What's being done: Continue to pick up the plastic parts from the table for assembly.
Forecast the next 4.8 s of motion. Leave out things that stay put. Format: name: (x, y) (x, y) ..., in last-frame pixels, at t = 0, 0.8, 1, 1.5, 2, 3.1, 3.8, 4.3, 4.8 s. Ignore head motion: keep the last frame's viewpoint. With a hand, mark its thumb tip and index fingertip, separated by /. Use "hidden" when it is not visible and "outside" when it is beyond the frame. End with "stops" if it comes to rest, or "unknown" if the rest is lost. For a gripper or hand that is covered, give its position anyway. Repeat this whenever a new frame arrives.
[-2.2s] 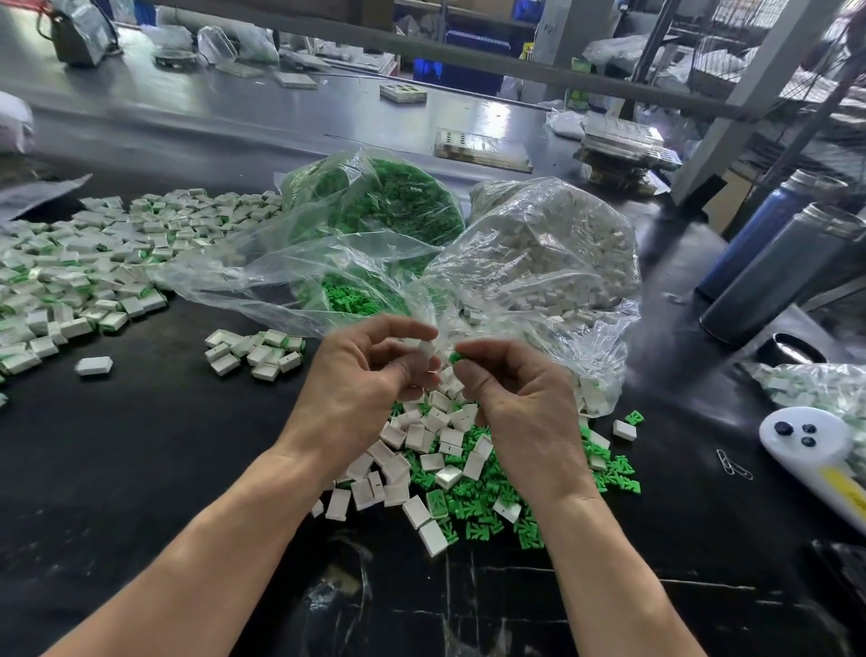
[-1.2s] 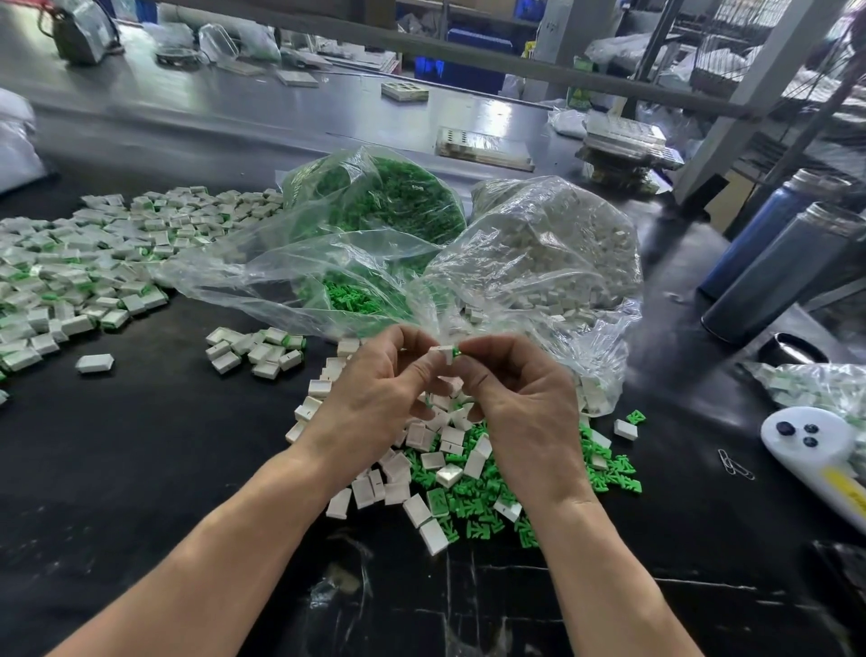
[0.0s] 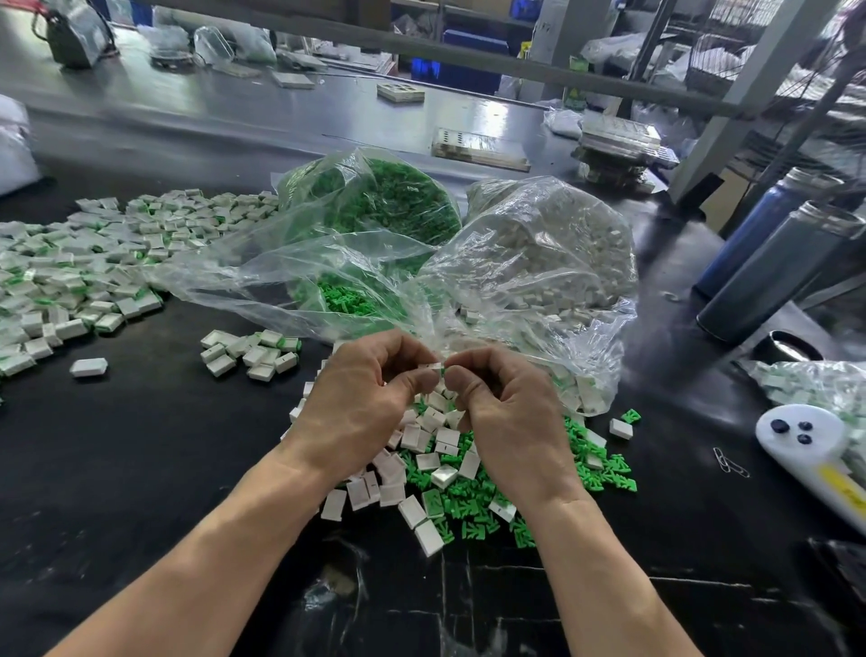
white plastic housing: (434, 368) (435, 377) (435, 378) (435, 369) (467, 370) (476, 377) (475, 375) (471, 372) (440, 345)
green plastic clip: (444, 368) hidden hidden hidden (484, 374) hidden hidden hidden (451, 344)
left hand: (438, 374)/(438, 370) (429, 384)/(440, 381) (427, 384)/(437, 383) (429, 373)/(438, 372) (470, 377)/(473, 369) (484, 388)/(484, 372) (483, 387)/(482, 371) (481, 382)/(481, 368) (448, 353)/(445, 344)
right hand: (449, 372)/(443, 369) (449, 379)/(440, 380) (447, 381)/(439, 384) (452, 375)/(443, 373) (501, 326)/(439, 384) (495, 336)/(443, 362) (498, 336)/(443, 344) (495, 336)/(435, 344) (488, 327)/(456, 356)

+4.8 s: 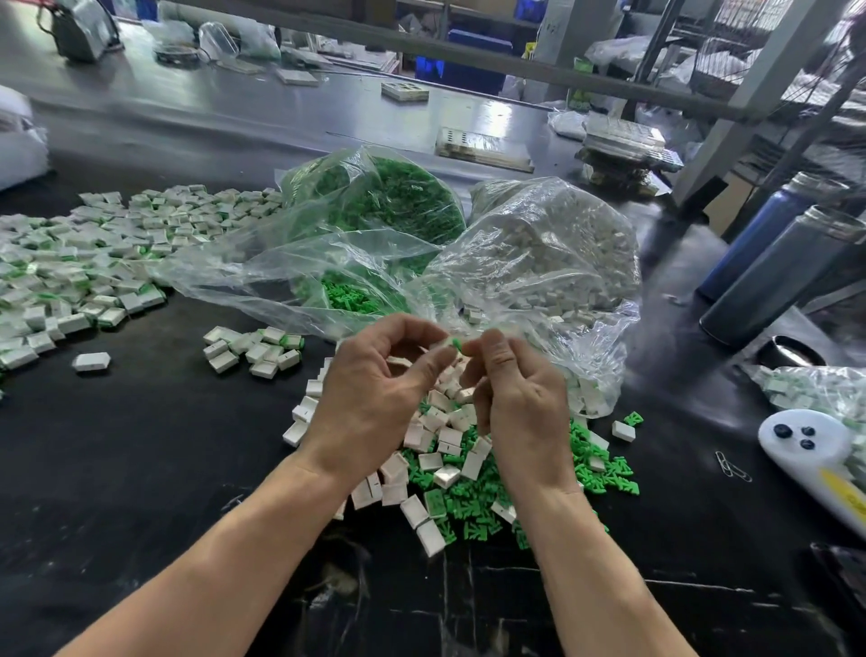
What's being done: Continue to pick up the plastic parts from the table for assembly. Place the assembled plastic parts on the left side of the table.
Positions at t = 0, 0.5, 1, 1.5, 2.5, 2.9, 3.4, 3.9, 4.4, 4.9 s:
white plastic housing: (445, 344) (439, 354) (414, 354) hidden hidden hidden (273, 349) stops
left hand: (453, 353)/(450, 344) (451, 366)/(446, 339) (428, 362)/(422, 341) (299, 335)/(294, 330) (385, 367)/(368, 368) (392, 369)/(376, 366) (438, 399)/(424, 393) (449, 417)/(457, 412) (446, 381)/(443, 356) (443, 373)/(439, 347)
right hand: (493, 327)/(460, 356) (456, 350)/(449, 356) (462, 352)/(456, 367) (488, 352)/(480, 373) (534, 384)/(531, 376) (496, 391)/(503, 374) (492, 402)/(504, 405) (485, 416)/(488, 412) (475, 369)/(476, 362) (467, 365)/(466, 350)

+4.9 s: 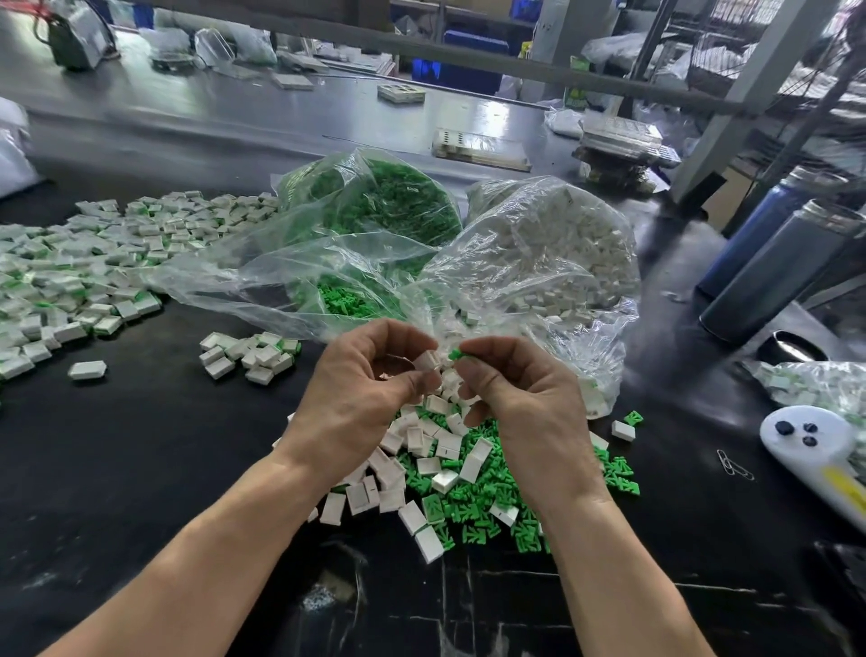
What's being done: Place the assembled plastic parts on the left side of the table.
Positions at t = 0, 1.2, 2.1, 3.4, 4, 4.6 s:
white plastic housing: (426, 362) (431, 367) (430, 371) (438, 372) (479, 378) (477, 381)
green plastic clip: (455, 354) (446, 367) (439, 373) hidden (493, 378) hidden
left hand: (439, 376)/(434, 350) (439, 380)/(445, 357) (440, 380)/(438, 372) (439, 382)/(440, 376) (486, 390)/(483, 378) (487, 395)/(488, 381)
right hand: (463, 367)/(462, 352) (447, 377)/(450, 369) (445, 382)/(444, 376) (458, 371)/(446, 376) (496, 334)/(450, 388) (490, 342)/(440, 349)

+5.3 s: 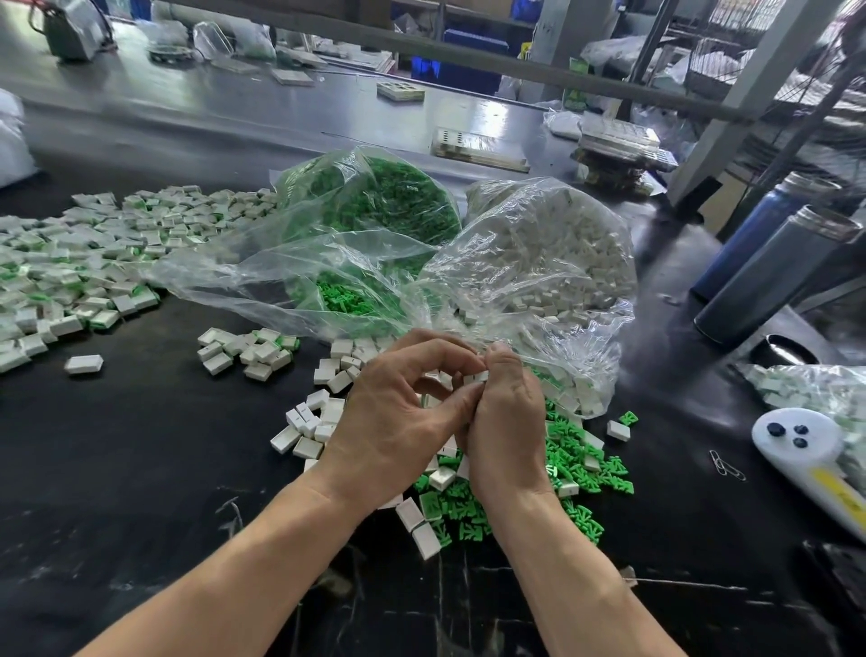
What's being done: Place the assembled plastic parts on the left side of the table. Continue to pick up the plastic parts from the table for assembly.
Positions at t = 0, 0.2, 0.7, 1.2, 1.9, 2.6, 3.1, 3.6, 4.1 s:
white plastic housing: (476, 377) (476, 375) (435, 350) (437, 366) hidden hidden hidden hidden hidden
left hand: (482, 390)/(485, 376) (482, 389)/(483, 375) (446, 359)/(441, 345) (453, 375)/(449, 354) (369, 340)/(360, 323) (266, 331)/(257, 322) (326, 354)/(336, 353) (336, 362)/(346, 349) (388, 359)/(395, 342)
right hand: (494, 339)/(438, 349) (494, 335)/(438, 370) (451, 355)/(446, 354) (455, 359)/(447, 366) (500, 336)/(481, 390) (490, 342)/(470, 390) (486, 347)/(476, 378) (498, 380)/(497, 387) (483, 398)/(495, 401)

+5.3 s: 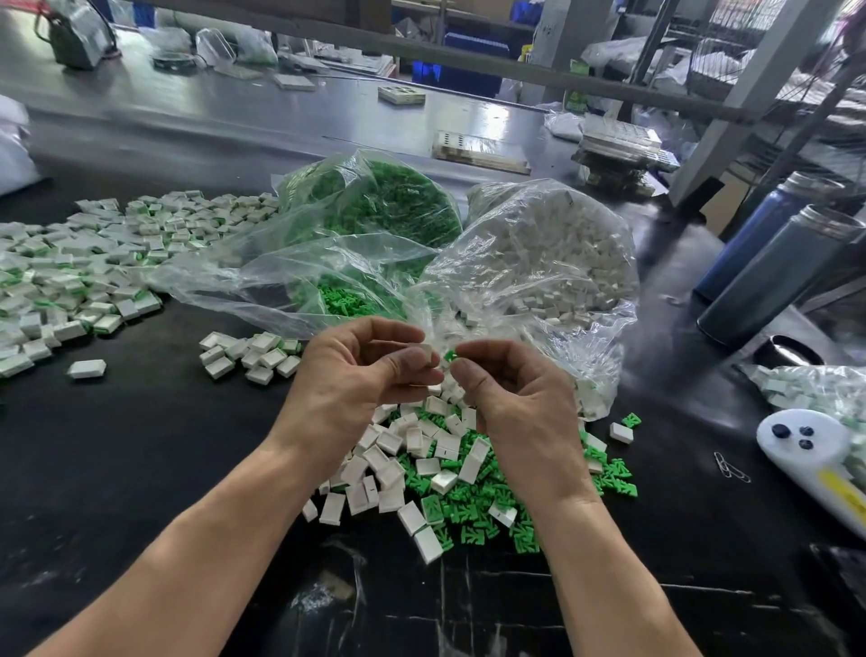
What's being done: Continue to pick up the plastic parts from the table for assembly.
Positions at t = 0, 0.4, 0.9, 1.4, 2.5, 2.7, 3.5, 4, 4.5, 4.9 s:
white plastic housing: (428, 352) (429, 355) (434, 365) (432, 361) (432, 385) (430, 375) (450, 367) (462, 377) (473, 385) (463, 376)
green plastic clip: (451, 356) (445, 356) (450, 366) (448, 362) hidden hidden (456, 372) (474, 376) hidden hidden
left hand: (423, 354)/(420, 337) (431, 361)/(426, 346) (442, 379)/(439, 354) (441, 375)/(441, 354) (425, 394)/(444, 375) (425, 386)/(443, 368) (443, 370)/(451, 366) (466, 381)/(466, 373) (482, 394)/(482, 384) (483, 389)/(480, 381)
right hand: (454, 366)/(458, 352) (451, 367)/(453, 358) (461, 367)/(454, 361) (455, 364)/(449, 380) (441, 390)/(443, 405) (443, 380)/(442, 402) (469, 348)/(433, 392) (493, 330)/(437, 412) (492, 341)/(433, 344) (493, 340)/(433, 342)

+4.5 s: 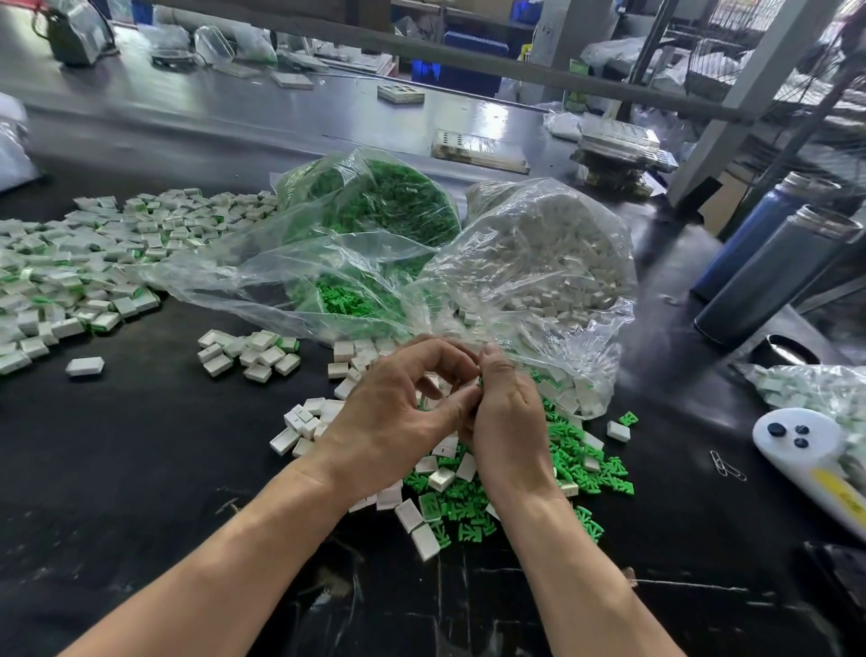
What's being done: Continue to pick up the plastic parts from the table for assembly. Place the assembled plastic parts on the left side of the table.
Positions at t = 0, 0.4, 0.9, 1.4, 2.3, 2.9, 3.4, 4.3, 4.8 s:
white plastic housing: (471, 383) (461, 374) (449, 362) (436, 350) hidden hidden hidden hidden hidden
white plastic housing: hidden hidden hidden hidden hidden hidden hidden (363, 348) (408, 346)
left hand: (480, 392)/(480, 382) (481, 386)/(477, 379) (476, 386)/(474, 379) (446, 358)/(442, 351) (316, 333)/(314, 328) (263, 320)/(254, 321) (348, 365)/(342, 361) (377, 356)/(371, 340) (406, 361)/(416, 335)
right hand: (489, 339)/(431, 342) (491, 338)/(431, 340) (488, 339)/(424, 346) (453, 345)/(450, 348) (472, 350)/(469, 364) (488, 349)/(484, 363) (487, 361)/(487, 369) (489, 400)/(493, 402) (483, 392)/(488, 393)

